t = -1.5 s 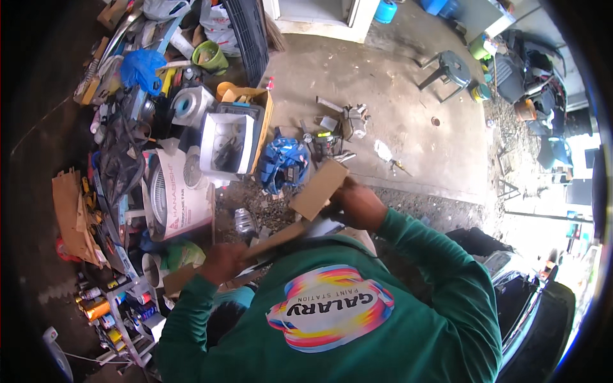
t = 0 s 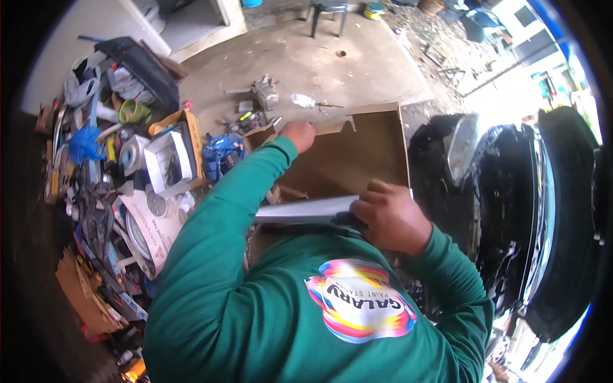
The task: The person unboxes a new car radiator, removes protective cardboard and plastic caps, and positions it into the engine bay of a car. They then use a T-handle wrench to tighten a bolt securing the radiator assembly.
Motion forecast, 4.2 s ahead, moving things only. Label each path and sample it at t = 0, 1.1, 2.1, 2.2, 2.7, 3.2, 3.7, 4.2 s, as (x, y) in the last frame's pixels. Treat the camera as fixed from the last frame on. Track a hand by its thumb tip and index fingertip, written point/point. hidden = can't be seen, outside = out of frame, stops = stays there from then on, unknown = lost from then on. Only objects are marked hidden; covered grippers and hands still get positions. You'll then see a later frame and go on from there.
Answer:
brown cardboard box: (335, 163) (237, 137) (336, 211) (336, 211) (336, 211) hidden hidden hidden
silver finned car radiator: (311, 210) (440, 227) (411, 300) (411, 308) (430, 316) (439, 289) (438, 299) (437, 281)
left hand: (307, 134)/(306, 133) (218, 135)/(216, 133) (282, 220)/(279, 219) (311, 217)/(311, 212) (418, 258)/(448, 256) (454, 229)/(469, 231) (470, 214)/(471, 215) (459, 225)/(474, 235)
right hand: (369, 226)/(369, 216) (490, 279)/(491, 276) (423, 335)/(427, 335) (421, 339)/(424, 340) (430, 361)/(434, 358) (425, 336)/(429, 337) (434, 342)/(438, 345) (426, 324)/(428, 329)

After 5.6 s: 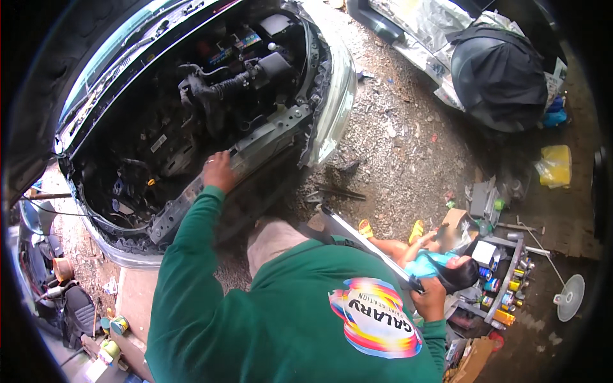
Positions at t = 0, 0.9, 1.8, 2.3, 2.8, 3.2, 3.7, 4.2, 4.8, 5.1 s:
silver finned car radiator: (362, 244) (354, 223) (373, 230) (358, 229) (365, 233) (364, 226) (361, 222) (357, 217) (371, 251) (363, 256)
long gray metal radiator support bar: (238, 159) (238, 159) (238, 159) (238, 159) (238, 159) (238, 159) (238, 159) (238, 159) (219, 163) (195, 145)
left hand: (235, 172)/(227, 153) (308, 114)/(305, 117) (308, 116)/(305, 118) (306, 116)/(304, 118) (303, 117)/(301, 119) (308, 103)/(302, 111) (158, 53)/(152, 62) (244, 172)/(232, 143) (222, 182)/(214, 148) (198, 168)/(187, 123)
right hand: (415, 291)/(418, 284) (399, 305)/(406, 306) (405, 303)/(412, 303) (398, 308)/(403, 309) (393, 316)/(399, 317) (398, 306)/(404, 307) (403, 284)/(410, 284) (408, 285)/(418, 285) (408, 298)/(416, 294) (405, 306)/(414, 305)

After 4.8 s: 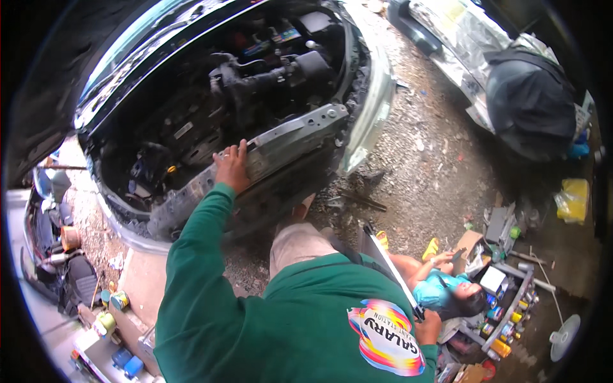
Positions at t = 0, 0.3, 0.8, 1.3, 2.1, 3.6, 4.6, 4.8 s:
silver finned car radiator: (386, 268) (378, 271) (365, 285) (338, 274) (304, 249) (287, 196) (279, 176) (283, 171)
long gray metal radiator support bar: (247, 158) (224, 136) (191, 76) (197, 81) stops
left hand: (247, 177)/(243, 141) (225, 159)/(219, 112) (194, 98)/(192, 60) (193, 101)/(194, 65) (292, 241)/(319, 223) (246, 227)/(245, 218) (254, 196)/(250, 186) (266, 184)/(263, 177)
right hand: (413, 321)/(422, 318) (409, 328)/(418, 328) (387, 345)/(397, 347) (370, 346)/(380, 345) (380, 333)/(386, 319) (293, 323)/(302, 310) (360, 293)/(370, 291) (357, 300)/(366, 298)

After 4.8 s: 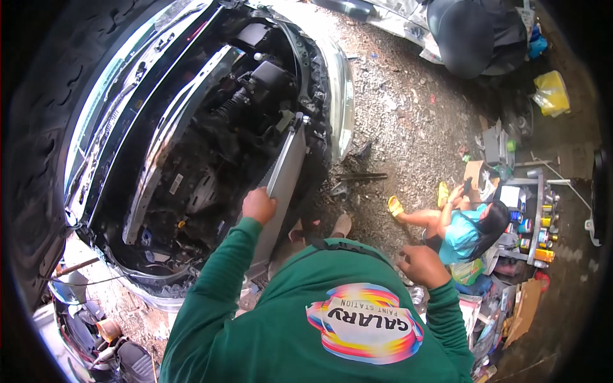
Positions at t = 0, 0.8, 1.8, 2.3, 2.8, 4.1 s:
silver finned car radiator: (283, 182) (285, 168) (274, 206) (279, 203) (287, 210) (281, 208)
left hand: (274, 200)/(267, 195) (271, 186)/(266, 182) (285, 190)/(285, 190) (288, 243)/(281, 237) (255, 259)/(253, 258) (274, 268)/(251, 262)
right hand: (400, 264)/(407, 259) (390, 273)/(396, 268) (296, 174)/(302, 187) (291, 175)/(294, 178) (301, 177)/(304, 179) (284, 188)/(283, 191)

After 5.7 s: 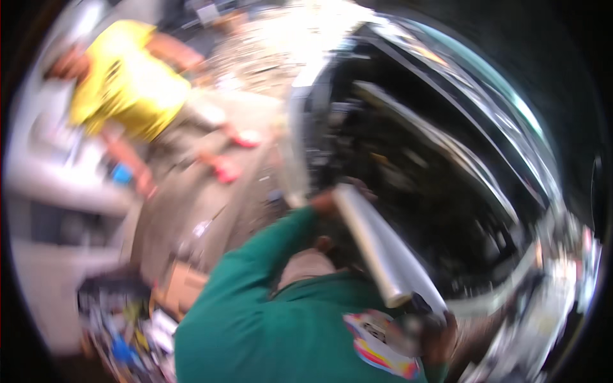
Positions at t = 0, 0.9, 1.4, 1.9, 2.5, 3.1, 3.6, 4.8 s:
silver finned car radiator: (388, 254) (415, 231) (438, 252) (429, 274) (414, 269) (379, 254) (371, 249) (378, 248)
left hand: (351, 202)/(361, 186) (425, 219)/(437, 195) (440, 245)/(449, 230) (428, 265)/(429, 255) (407, 268)/(414, 261) (314, 230)/(320, 217) (317, 230)/(320, 221) (300, 223)/(299, 215)
right hand: (429, 315)/(436, 305) (406, 261)/(395, 262) (412, 278)/(406, 272) (385, 227)/(376, 225) (383, 229)/(384, 226) (386, 262)/(381, 261) (392, 260)/(391, 260) (395, 258)/(393, 258)

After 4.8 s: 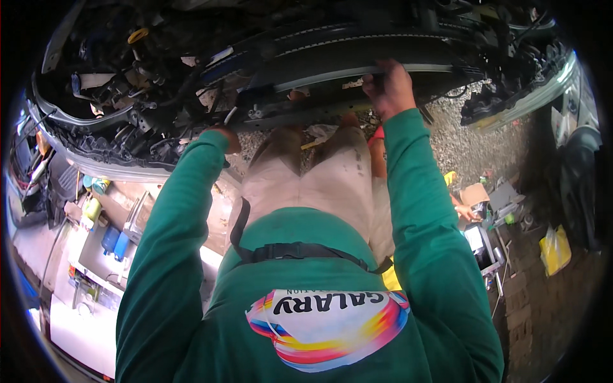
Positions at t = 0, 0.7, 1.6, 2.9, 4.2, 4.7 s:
silver finned car radiator: (340, 69) (347, 70) (346, 68) (355, 71) (344, 51) (365, 41)
left hand: (236, 149)/(227, 139) (235, 148)/(227, 137) (245, 147)/(234, 128) (254, 112)/(267, 90) (246, 87)/(238, 74) (299, 72)/(309, 39)
right hand: (381, 60)/(378, 62) (374, 67)/(371, 67) (374, 60)/(368, 59) (374, 71)/(372, 73) (359, 44)/(354, 46) (355, 51)/(352, 49)

